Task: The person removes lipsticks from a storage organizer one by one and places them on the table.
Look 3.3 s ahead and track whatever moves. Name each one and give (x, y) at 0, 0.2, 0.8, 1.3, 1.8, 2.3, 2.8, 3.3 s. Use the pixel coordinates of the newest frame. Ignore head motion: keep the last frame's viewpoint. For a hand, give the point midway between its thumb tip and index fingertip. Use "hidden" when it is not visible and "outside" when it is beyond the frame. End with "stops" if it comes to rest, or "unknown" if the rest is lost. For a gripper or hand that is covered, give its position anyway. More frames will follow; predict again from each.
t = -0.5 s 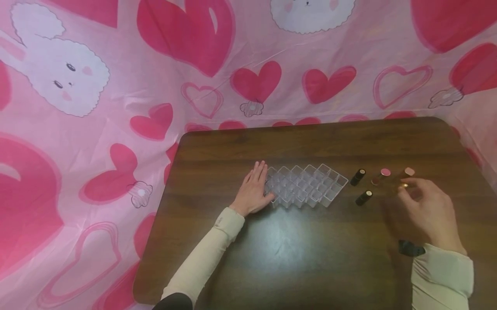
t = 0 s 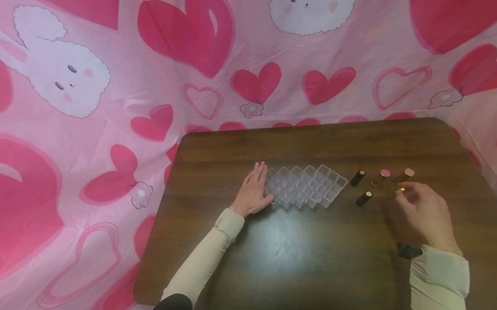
gold lipstick tube: (396, 194) (395, 195) (391, 199) (389, 200) stops
right hand: (403, 191) (402, 192) (398, 197) (397, 197) (394, 197) (394, 198) (395, 196) (404, 197)

